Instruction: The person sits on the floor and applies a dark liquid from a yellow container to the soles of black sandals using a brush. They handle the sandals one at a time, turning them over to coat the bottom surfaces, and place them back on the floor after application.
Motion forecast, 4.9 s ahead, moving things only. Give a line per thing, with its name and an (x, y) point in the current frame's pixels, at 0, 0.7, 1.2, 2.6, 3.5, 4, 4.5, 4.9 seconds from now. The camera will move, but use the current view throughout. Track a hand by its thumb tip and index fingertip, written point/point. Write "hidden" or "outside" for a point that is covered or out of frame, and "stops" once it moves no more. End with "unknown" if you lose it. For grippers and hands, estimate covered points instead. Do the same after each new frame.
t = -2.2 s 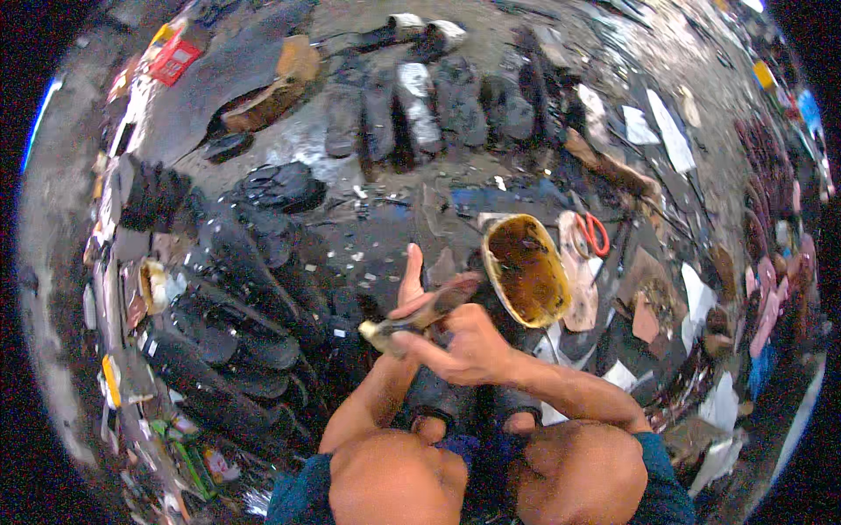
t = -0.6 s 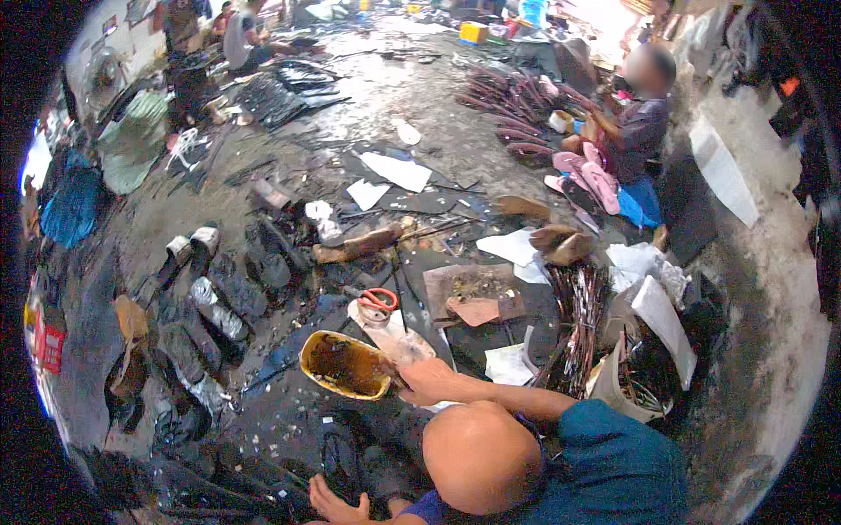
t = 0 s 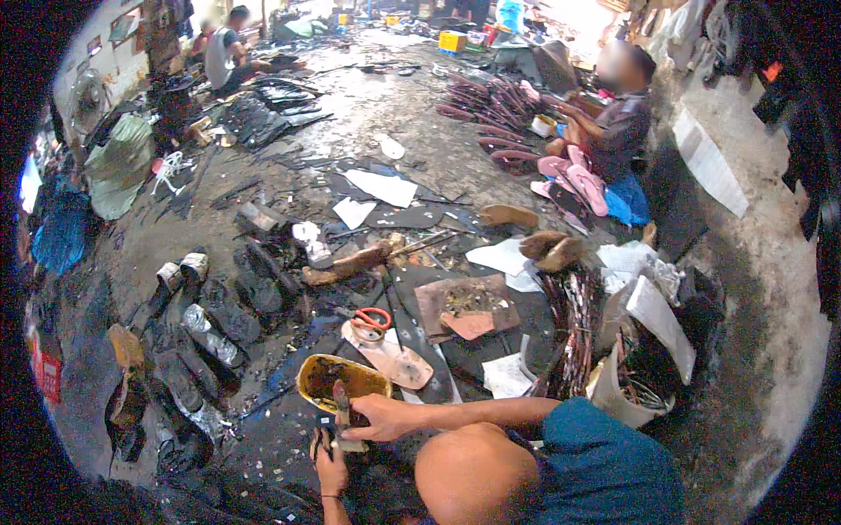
wooden-handled brush: (343, 413) (291, 404) (299, 389) (346, 376) (399, 393) (276, 408) (279, 385) (297, 407)
black sandal: (328, 442) (304, 453) (307, 489) (238, 383) stops
black sandal: hidden hidden hidden hidden (338, 468) (316, 462) (322, 447) (325, 484)
left hand: (336, 444)/(322, 432) (277, 456)/(289, 438) (288, 493)/(315, 474) (258, 433)/(263, 428) (366, 484)/(340, 478) (274, 448)/(287, 427) (268, 457)/(281, 441) (285, 493)/(297, 476)
right hand: (345, 435)/(348, 421) (281, 418)/(281, 410) (290, 401)/(286, 397) (343, 387)/(342, 376) (396, 411)/(396, 393) (285, 420)/(274, 405) (278, 421)/(273, 407) (290, 423)/(285, 414)

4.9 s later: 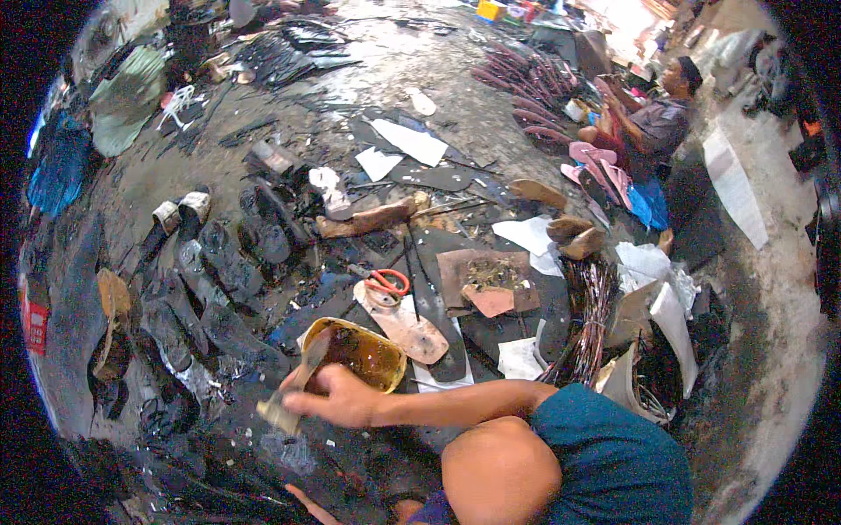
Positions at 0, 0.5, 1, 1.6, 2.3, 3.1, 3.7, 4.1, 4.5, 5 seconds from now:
wooden-handled brush: (297, 381) (277, 450) (301, 378) (343, 349) (402, 341) (320, 365) (297, 410) (311, 340) (289, 375) (296, 383)
black sandal: (315, 459) (246, 397) (242, 410) (242, 318) (248, 308) stops
black sandal: hidden hidden hidden hidden (323, 455) (323, 431) (305, 433) (316, 460) (241, 412) (247, 406)
left hand: (272, 468)/(285, 448) (227, 424)/(260, 395) (216, 429)/(239, 409) (226, 353)/(250, 335) (338, 482)/(318, 473) (291, 410)/(295, 395) (268, 431)/(286, 411) (269, 456)/(299, 430) (210, 427)/(237, 398) (218, 425)/(252, 394)
right hand: (288, 400)/(282, 387) (275, 442)/(269, 424) (292, 392)/(289, 377) (336, 359)/(334, 350) (406, 365)/(408, 349) (312, 392)/(304, 372) (283, 406)/(275, 390) (294, 362)/(290, 357) (286, 401)/(285, 390) (295, 408)/(292, 397)

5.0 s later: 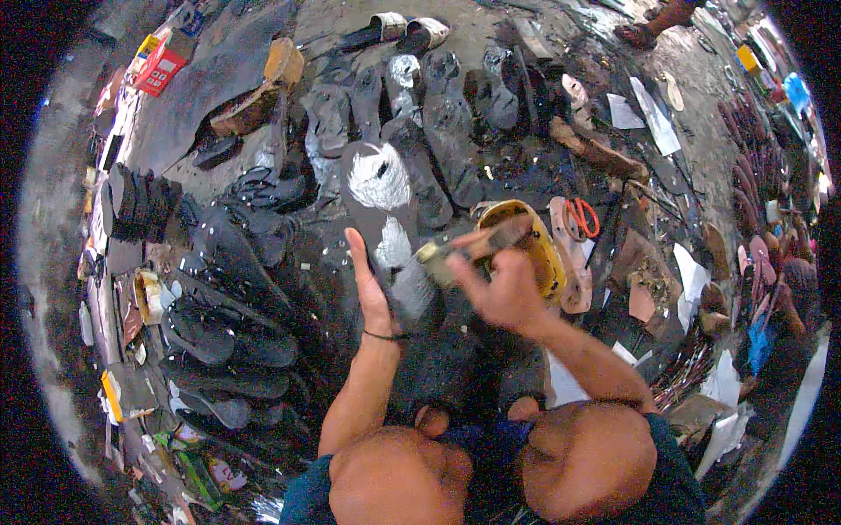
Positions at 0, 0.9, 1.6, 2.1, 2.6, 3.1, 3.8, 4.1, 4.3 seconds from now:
wooden-handled brush: (470, 247) (536, 238) (559, 292) (545, 278) (464, 240) (480, 241) (487, 230) (448, 270) (490, 230)
black sandal: (390, 234) (339, 191) stops
black sandal: hidden hidden (429, 317) (429, 306) (414, 308) (417, 290) (377, 235) (388, 230) (370, 231)
left hand: (342, 233)/(403, 226) (262, 303)/(224, 300) (392, 360)/(387, 349) (471, 335)/(468, 298) (374, 281)/(404, 270) (383, 278)/(398, 265) (338, 243)/(408, 235) (347, 240)/(403, 231) (339, 241)/(397, 233)
right hand: (450, 269)/(453, 256) (525, 246)/(538, 232) (546, 313)/(564, 304) (529, 293)/(530, 275) (449, 254)/(454, 238) (451, 251)/(454, 240) (445, 258)/(449, 246) (432, 278)/(433, 261) (458, 253)/(459, 241)

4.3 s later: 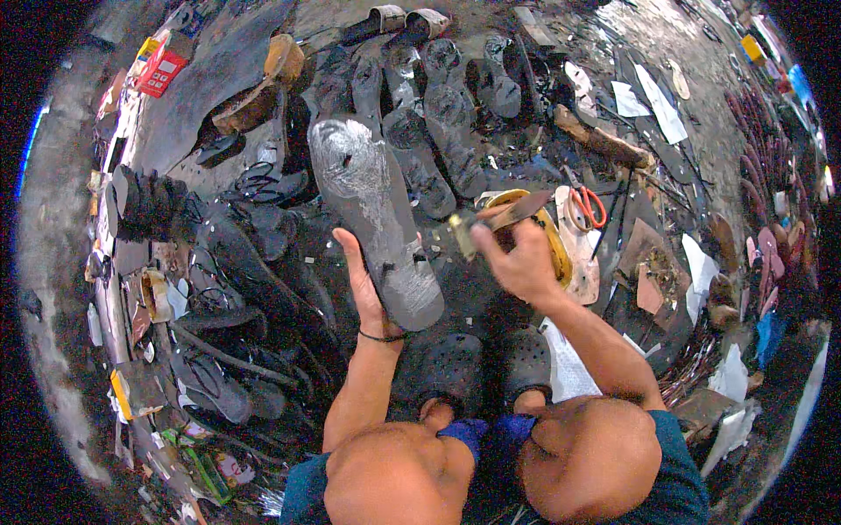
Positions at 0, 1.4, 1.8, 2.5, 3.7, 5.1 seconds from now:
wooden-handled brush: (497, 220) (565, 285) (545, 280) (467, 238) (450, 245) (494, 221)
black sandal: (376, 223) (507, 139) stops
black sandal: hidden (406, 324) (420, 302) (445, 309) (418, 221) (390, 218)
left hand: (344, 233)/(403, 225) (391, 367)/(372, 350) (447, 321)/(426, 283) (394, 257)/(427, 250) (399, 247)/(406, 235) (349, 233)/(400, 218)
right hand: (464, 244)/(466, 232) (558, 296)/(573, 287) (534, 299)/(538, 283) (447, 264)/(446, 244) (434, 297)/(442, 280) (460, 240)/(458, 229)

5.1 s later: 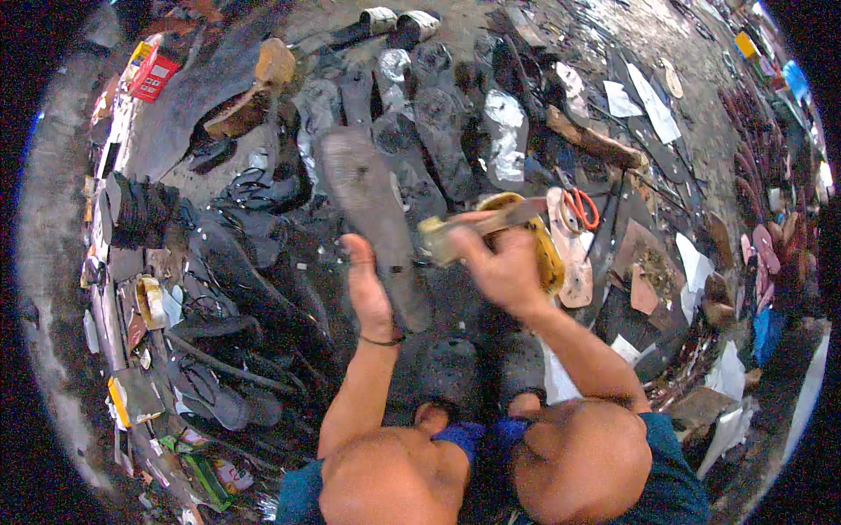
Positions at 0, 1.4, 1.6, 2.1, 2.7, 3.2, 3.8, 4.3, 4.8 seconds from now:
wooden-handled brush: (480, 226) (618, 264) (604, 264) (565, 266) (453, 220) (482, 223) (447, 260) (453, 258) (491, 222)
orange-handled scissors: (580, 205) (637, 286) (636, 294) (633, 313) stops
black sandal: (376, 226) (537, 135) stops
black sandal: hidden (231, 283) (210, 289) (422, 312) (424, 299) (440, 304) (401, 254) (399, 227) (395, 228)
left hand: (335, 242)/(386, 225) (306, 314)/(268, 306) (272, 301)/(227, 295) (423, 357)/(409, 321) (386, 268)/(417, 255) (383, 277)/(404, 261) (354, 267)/(414, 260) (348, 231)/(407, 227) (358, 233)/(411, 231)
right hand: (445, 246)/(444, 234) (631, 244)/(638, 238) (609, 262)/(610, 246) (549, 281)/(565, 271) (435, 239)/(440, 216) (450, 243)/(455, 226) (435, 267)/(434, 253) (433, 262)/(440, 244) (434, 263)/(438, 246)

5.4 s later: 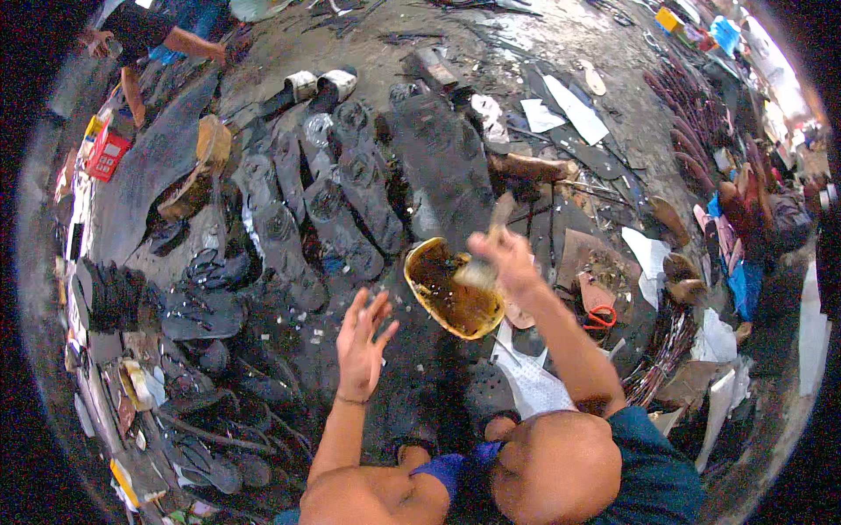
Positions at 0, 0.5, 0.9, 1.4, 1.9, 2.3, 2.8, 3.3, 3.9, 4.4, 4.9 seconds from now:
wooden-handled brush: (489, 243) (488, 259) (488, 272) (511, 304) (437, 277) (397, 301) (407, 285) (409, 296) (405, 291) (405, 281) (401, 265)
black sandal: hidden (202, 313) (215, 329) (375, 373) (383, 332) (379, 350) (366, 333) (355, 338) (341, 282) (323, 288) (334, 290)
left hand: (363, 312)/(370, 291) (308, 333)/(296, 314) (239, 346)/(227, 319) (400, 405)/(376, 376) (406, 339)/(400, 314) (341, 323)/(365, 308) (337, 328)/(343, 310) (320, 344)/(371, 328) (353, 323)/(334, 298) (301, 305)/(334, 287) (306, 298)/(357, 282)
right hand: (475, 248)/(480, 252) (564, 263)/(564, 265) (490, 280)/(495, 268) (506, 326)/(518, 313) (420, 297)/(423, 276) (383, 312)/(384, 294) (384, 290)/(385, 279) (394, 306)/(391, 294) (393, 339)/(396, 313) (379, 310)/(382, 294) (353, 319)/(356, 301)

